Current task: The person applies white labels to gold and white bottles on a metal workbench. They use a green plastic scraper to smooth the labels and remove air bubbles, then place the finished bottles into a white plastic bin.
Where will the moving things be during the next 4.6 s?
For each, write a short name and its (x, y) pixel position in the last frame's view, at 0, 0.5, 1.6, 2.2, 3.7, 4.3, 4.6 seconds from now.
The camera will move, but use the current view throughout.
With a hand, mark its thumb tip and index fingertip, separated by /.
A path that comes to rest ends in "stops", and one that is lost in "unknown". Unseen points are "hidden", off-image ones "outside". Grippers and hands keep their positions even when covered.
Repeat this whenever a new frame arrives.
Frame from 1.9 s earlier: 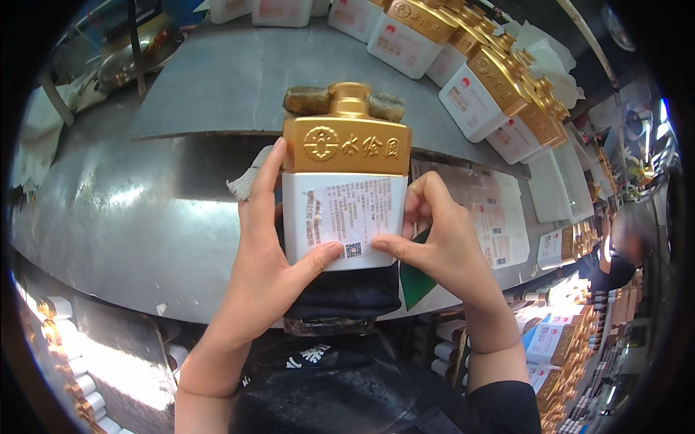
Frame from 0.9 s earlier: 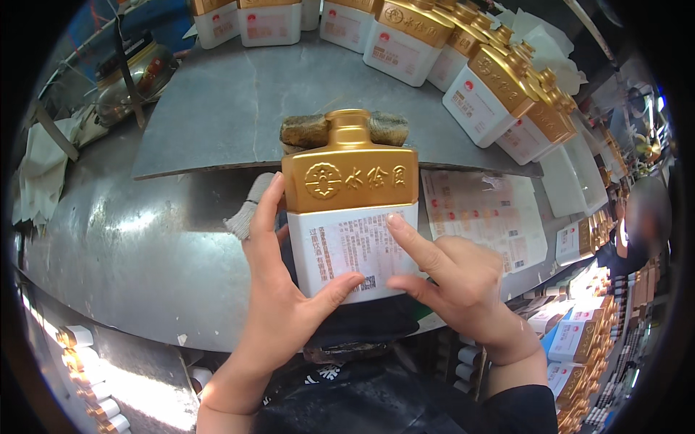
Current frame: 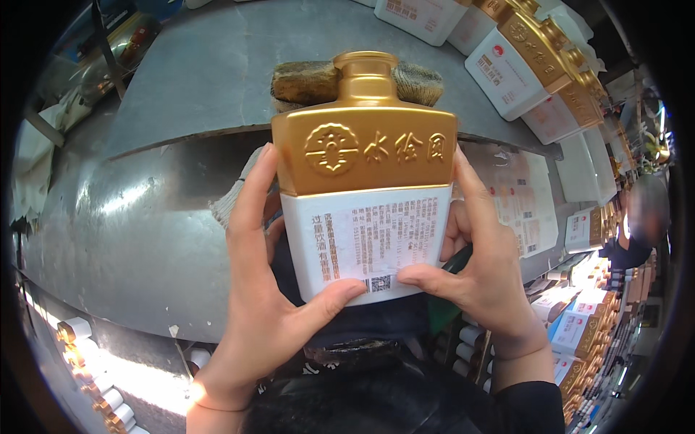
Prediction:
green plastic scraper: (443, 304) (449, 284) (462, 276) (453, 277) (453, 309) (443, 278) (445, 278)
label with barcode and text: (375, 245) (374, 252) (372, 247) (372, 248) (364, 233) (362, 239) (359, 242)
left hand: (359, 288)/(255, 157) (348, 223)/(259, 107) (342, 237)/(264, 112) (338, 217)/(272, 108) (277, 258)/(247, 181) (359, 247)/(270, 147) (361, 251)/(269, 147)
right hand: (400, 275)/(448, 152) (405, 232)/(443, 131) (412, 218)/(435, 136) (404, 217)/(433, 139) (425, 249)/(433, 180) (403, 217)/(436, 129) (402, 217)/(437, 127)

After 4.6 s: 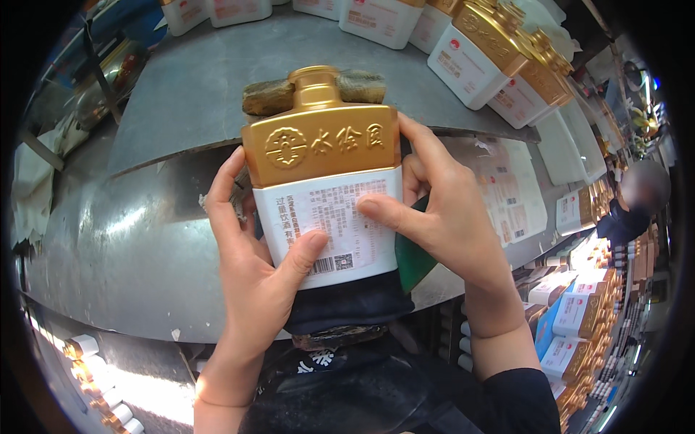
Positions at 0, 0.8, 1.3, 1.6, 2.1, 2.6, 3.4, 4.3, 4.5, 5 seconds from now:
green plastic scraper: (414, 257) (425, 270) (424, 290) (412, 294) (424, 293) (416, 267) (419, 285) stops
left hand: (326, 232)/(247, 154) (299, 225)/(247, 153) (322, 267)/(251, 179) (327, 263)/(251, 180) (324, 266)/(253, 183) (299, 221)/(243, 153) (313, 261)/(250, 170) (327, 264)/(251, 174) stops
right hand: (365, 203)/(394, 122) (377, 220)/(399, 125) (379, 241)/(392, 167) (374, 247)/(391, 166) (380, 246)/(395, 171) (372, 216)/(398, 138) (377, 235)/(404, 145) (372, 244)/(402, 150) (374, 239)/(403, 150) (382, 227)/(397, 156)

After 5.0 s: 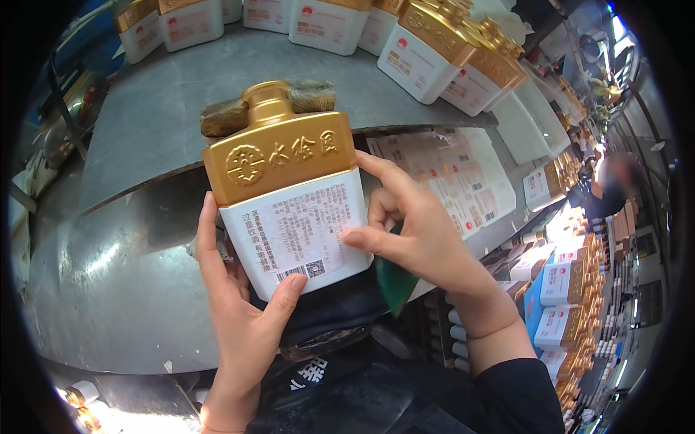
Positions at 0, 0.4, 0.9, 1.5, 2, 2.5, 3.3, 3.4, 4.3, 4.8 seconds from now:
green plastic scraper: (395, 282) (418, 182) (412, 196) (389, 263) (378, 224) (324, 313) (313, 248) (280, 193) (319, 306) (277, 147)
left hand: (301, 276)/(212, 198) (302, 271)/(215, 197) (300, 272)/(209, 199) (300, 269)/(215, 201) (306, 274)/(213, 201) (226, 275)/(197, 217) (299, 263)/(210, 181) (297, 265)/(208, 183) (208, 255)/(181, 180) (245, 217)/(198, 143)
right hand: (348, 231)/(353, 159) (428, 138)/(394, 132) (423, 156)/(391, 144) (327, 213)/(348, 143) (379, 214)/(364, 171) (359, 296)/(348, 302) (324, 247)/(290, 207) (298, 194)/(269, 141) (345, 330)/(327, 332) (303, 129)/(283, 87)

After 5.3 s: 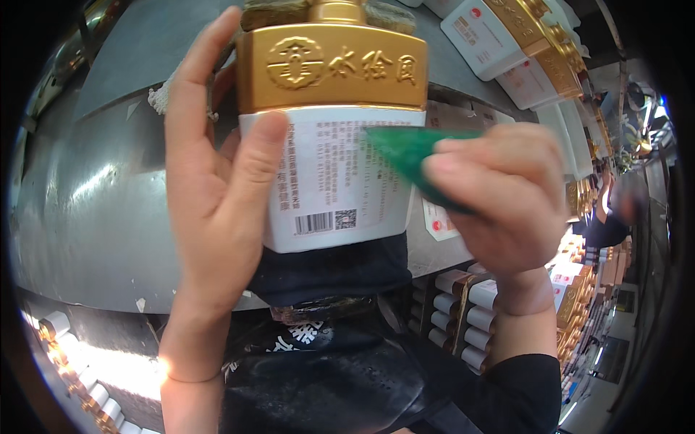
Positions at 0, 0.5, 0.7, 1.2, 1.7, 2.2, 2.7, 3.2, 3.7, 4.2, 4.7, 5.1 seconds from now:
gold and white bottle: (333, 117) (333, 112) (333, 112) (333, 112) (333, 112) (333, 112) (323, 126) (346, 121) (307, 127) (249, 151) (266, 151) (321, 123)
green plastic scraper: (418, 157) (249, 107) (436, 13) (480, 95) (257, 354) (499, 18) (415, 40) (455, 75) (499, 189) (457, 184) (463, 147) (483, 180)
label with barcode and text: (337, 176) (337, 167) (337, 167) (337, 167) (337, 167) (337, 167) (310, 173) hidden hidden hidden hidden hidden
left hand: (263, 119)/(224, 34) (142, 182)/(144, 109) (196, 228)/(175, 123) (204, 233)/(174, 121) (158, 253)/(146, 173) (272, 248)/(197, 158) (290, 223)/(256, 154) (314, 217)/(371, 140) (289, 231)/(235, 116) (127, 170)/(112, 126) (134, 170)/(127, 127) (322, 255)/(362, 222)
right hand: (420, 218)/(416, 216) (264, 63)/outside (433, 18)/outside (471, 115)/(487, 102) (308, 319)/(298, 321) (492, 40)/(519, 5) (309, 6)/(342, 14) outside (488, 148)/(482, 138) (450, 145)/(450, 140) (450, 117)/(452, 109) (482, 143)/(488, 141)

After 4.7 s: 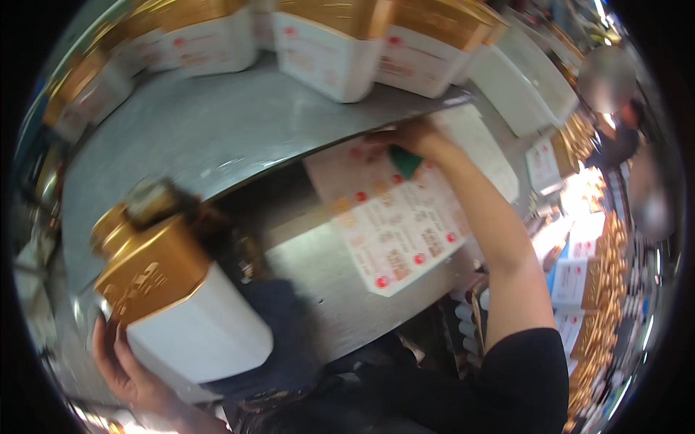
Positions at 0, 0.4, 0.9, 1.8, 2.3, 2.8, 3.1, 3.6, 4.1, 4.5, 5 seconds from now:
gold and white bottle: (179, 298) (184, 282) (173, 294) (170, 296) (174, 301) (182, 291) stops
green plastic scraper: (405, 162) (424, 205) (280, 378) (282, 360) (311, 341) (300, 376) (290, 369) (291, 364) (294, 361) (292, 361) (295, 368)
label with red logo: hidden (409, 145) (190, 342) (187, 339) (191, 336) (196, 324) stops
left hand: (113, 341)/(98, 314) (236, 369)/(239, 349) (189, 358)/(115, 309) (169, 328)/(105, 275) (169, 346)/(113, 293) (190, 331)/(189, 299) (188, 331)/(189, 299) (189, 329)/(192, 295) (191, 329)/(190, 297) (193, 329)/(189, 299) (196, 334)/(200, 308)
right hand: (374, 139)/(378, 126) (405, 163)/(412, 158) (207, 325)/(218, 311) (229, 315)/(228, 205) (255, 265)/(247, 222) (292, 369)/(311, 348) (286, 363)/(306, 347) (287, 357)/(308, 342) (289, 354)/(311, 341) (286, 351)/(311, 340) (287, 362)/(312, 349)

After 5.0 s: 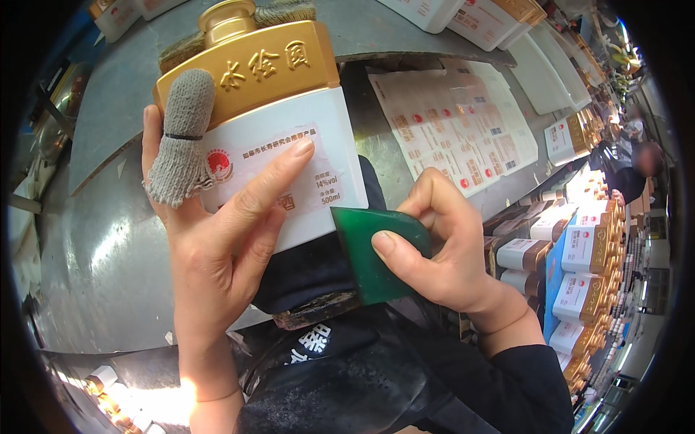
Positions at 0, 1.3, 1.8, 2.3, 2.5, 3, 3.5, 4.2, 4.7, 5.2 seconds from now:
green plastic scraper: (380, 250) (375, 243) (375, 241) (440, 174) (392, 222) (397, 218) (247, 43) (290, 131) (397, 142) (429, 148)
right hand: (374, 239)/(403, 223) (371, 233)/(399, 217) (371, 229)/(397, 215) (410, 91)/(406, 136) (336, 170)/(384, 166) (337, 159)/(382, 154) (257, 157)/(220, 144) (330, 173)/(322, 171) (345, 332)/(348, 321) (414, 107)/(415, 115)

